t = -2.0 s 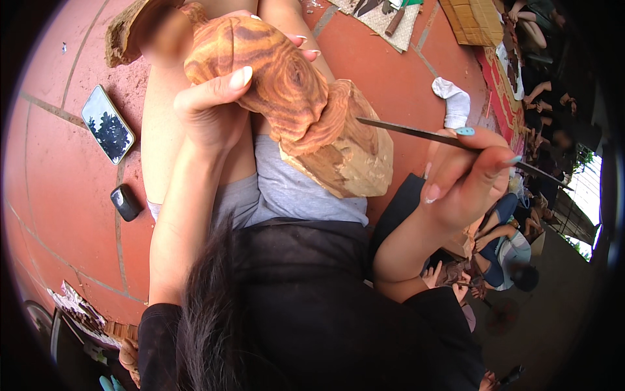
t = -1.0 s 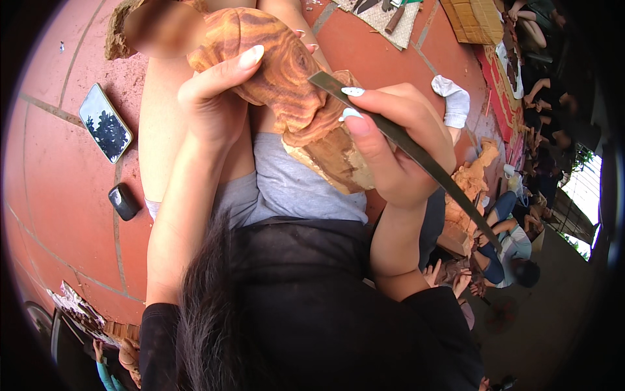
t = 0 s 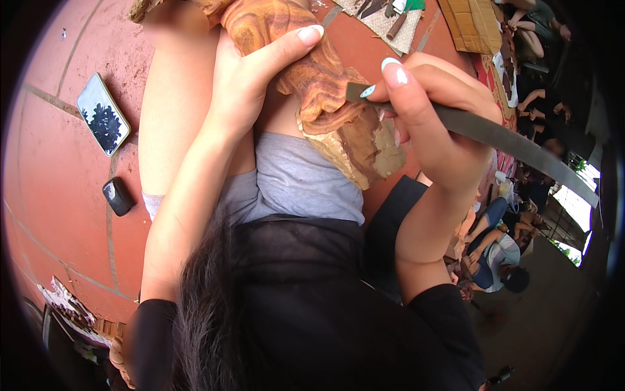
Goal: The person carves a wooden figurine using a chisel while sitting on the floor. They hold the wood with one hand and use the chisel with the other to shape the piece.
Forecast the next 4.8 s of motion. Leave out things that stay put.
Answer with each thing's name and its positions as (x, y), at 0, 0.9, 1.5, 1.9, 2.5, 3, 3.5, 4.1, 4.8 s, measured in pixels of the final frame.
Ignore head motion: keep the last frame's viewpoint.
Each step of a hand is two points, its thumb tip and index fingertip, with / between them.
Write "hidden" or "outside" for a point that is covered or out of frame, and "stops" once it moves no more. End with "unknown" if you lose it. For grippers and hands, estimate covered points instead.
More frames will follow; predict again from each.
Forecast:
carved wooden figurine: (291, 51) (257, 57) (248, 56) (244, 57) (194, 42) (109, 10) (299, 65) outside hidden
flat metal chisel: (478, 129) (437, 101) (422, 103) (414, 115) (581, 140) (593, 179) (513, 198) (530, 157) (541, 243)
left hand: (301, 31)/(301, 22) (269, 36)/(274, 30) (259, 38)/(263, 32) (257, 43)/(263, 36) (168, 68)/outside unknown
right hand: (393, 76)/(382, 83) (342, 56)/(342, 90) (343, 59)/(337, 83) (334, 61)/(329, 85) unknown

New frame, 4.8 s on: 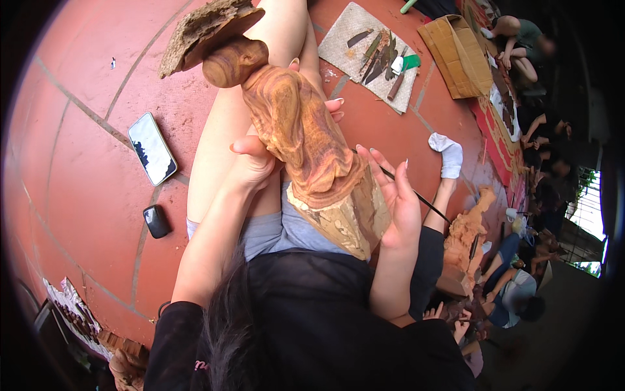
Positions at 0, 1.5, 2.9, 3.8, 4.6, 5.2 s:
flat metal chisel: (418, 195) (386, 161) (386, 176) (390, 173) (398, 181) (406, 138)
left hand: (260, 144)/(308, 80) (331, 167)/(324, 113) (311, 173)/(312, 124) (306, 173)/(309, 124) (308, 176)/(313, 129) (304, 173)/(315, 118)
right hand: (406, 162)/(374, 153) (351, 136)/(346, 115) (337, 151)/(329, 136) (338, 153)/(328, 141) (335, 153)/(333, 143) (365, 146)/(367, 118)

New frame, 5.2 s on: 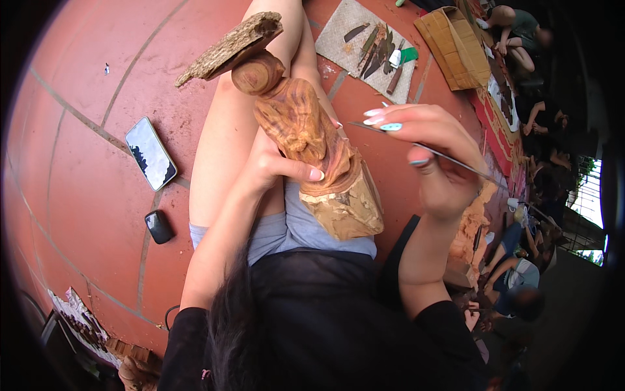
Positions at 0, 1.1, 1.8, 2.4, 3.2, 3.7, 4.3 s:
carved wooden figurine: (303, 132) (317, 122) (326, 126) (333, 129) (354, 126) (338, 136) (312, 146)
flat metal chisel: (439, 153) (418, 145) (403, 164) (415, 159) (428, 172) (420, 184) (384, 212)
left hand: (318, 182)/(327, 121) (331, 161)/(330, 92) (340, 161)/(346, 115) (343, 162)/(345, 96) (366, 151)/(349, 101) (302, 128)/(352, 104) (266, 125)/(337, 121)
right hand: (395, 162)/(396, 129) (400, 136)/(392, 134) (370, 148)/(380, 142) (408, 142)/(405, 148) (428, 152)/(413, 156) (413, 176)/(400, 176) (341, 211)/(357, 193)

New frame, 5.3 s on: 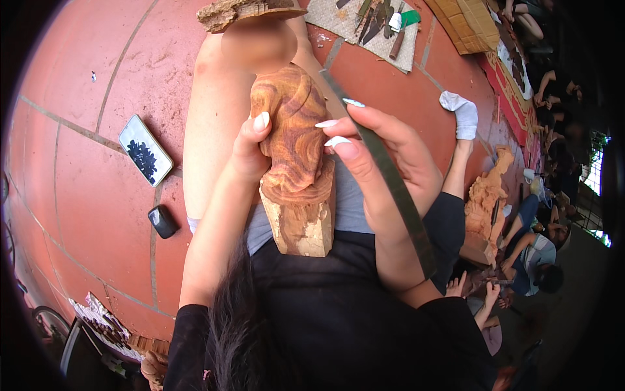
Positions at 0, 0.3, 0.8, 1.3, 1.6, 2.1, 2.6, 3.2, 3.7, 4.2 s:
carved wooden figurine: (290, 132) (298, 125) (297, 137) (288, 136) (288, 139) (292, 151) (288, 154) (318, 110) (263, 52) (237, 172)
flat metal chisel: (386, 168) (413, 162) (476, 161) (464, 150) (459, 170) (498, 125) (506, 145) hidden hidden hidden
left hand: (261, 117)/(298, 86) (273, 118)/(319, 90) (265, 153)/(329, 105) (256, 154)/(330, 102) (246, 161)/(332, 111) (236, 176)/(333, 107) (231, 185)/(336, 119) (224, 148)/(372, 63) (149, 11)/outside (62, 171)/(258, 4)
right hand: (335, 145)/(350, 111) (354, 138)/(370, 108) (374, 154)/(374, 109) (350, 130)/(338, 77) (349, 159)/(340, 85) (363, 115)/(349, 83) (376, 140)/(356, 89) unknown

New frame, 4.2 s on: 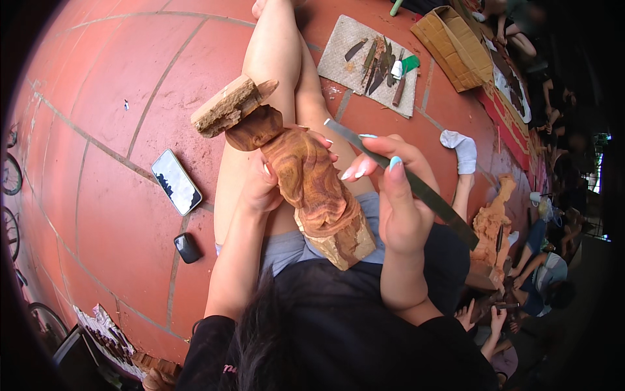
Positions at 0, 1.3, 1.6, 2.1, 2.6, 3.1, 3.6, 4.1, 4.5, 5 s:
carved wooden figurine: (305, 178) (279, 130) (274, 129) (275, 128) (276, 128) (279, 136) (279, 135) (277, 127) (298, 115) hidden
flat metal chisel: (405, 178) (298, 181) (287, 183) (294, 186) (303, 186) (311, 192) (316, 193) (317, 191) (357, 200) hidden
left hand: (267, 169)/(304, 125) (209, 135)/(280, 111) (213, 141)/(273, 113) (215, 149)/(276, 113) (215, 142)/(280, 114) (215, 149)/(284, 125) (215, 147)/(283, 123) (211, 143)/(283, 118) (223, 126)/(304, 106) unknown
right hand: (394, 165)/(366, 138) (261, 149)/(259, 127) (256, 160)/(255, 131) (260, 160)/(259, 136) (263, 155)/(262, 130) (267, 160)/(269, 138) (269, 160)/(268, 138) (270, 155)/(267, 132) (298, 152)/(293, 117) unknown

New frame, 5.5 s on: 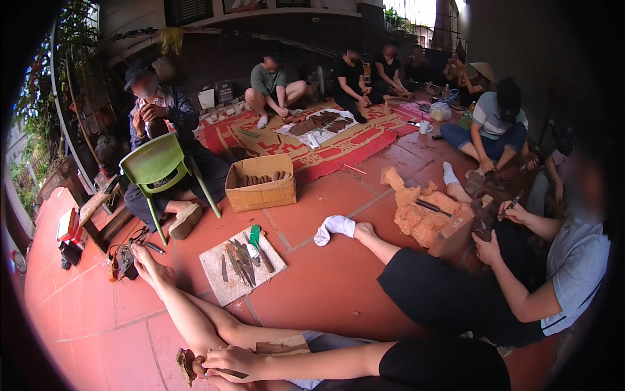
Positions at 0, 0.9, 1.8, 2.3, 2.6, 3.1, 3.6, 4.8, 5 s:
carved wooden figurine: (205, 364) (234, 342) (239, 344) (219, 364) (207, 363) (202, 362) (201, 365) (217, 364) (222, 367)
flat metal chisel: (227, 371) hidden hidden (220, 336) (199, 348) (193, 348) (203, 352) (236, 358) (243, 362)
left hand: (132, 255)/(154, 241) (181, 225)/(190, 219) (202, 269)/(205, 254) (191, 377)/(197, 352) (183, 373)/(190, 356) (179, 368)/(190, 354) (180, 371)/(190, 357) (188, 373)/(204, 356) (193, 377)/(210, 359)
right hand: (211, 373)/(209, 367) (243, 346)/(244, 352) (246, 355)/(249, 355) (199, 345)/(198, 342) (188, 354)/(189, 355) (186, 353)/(186, 352) (194, 357)/(198, 357) (218, 371)/(220, 364) (229, 377)/(228, 368)

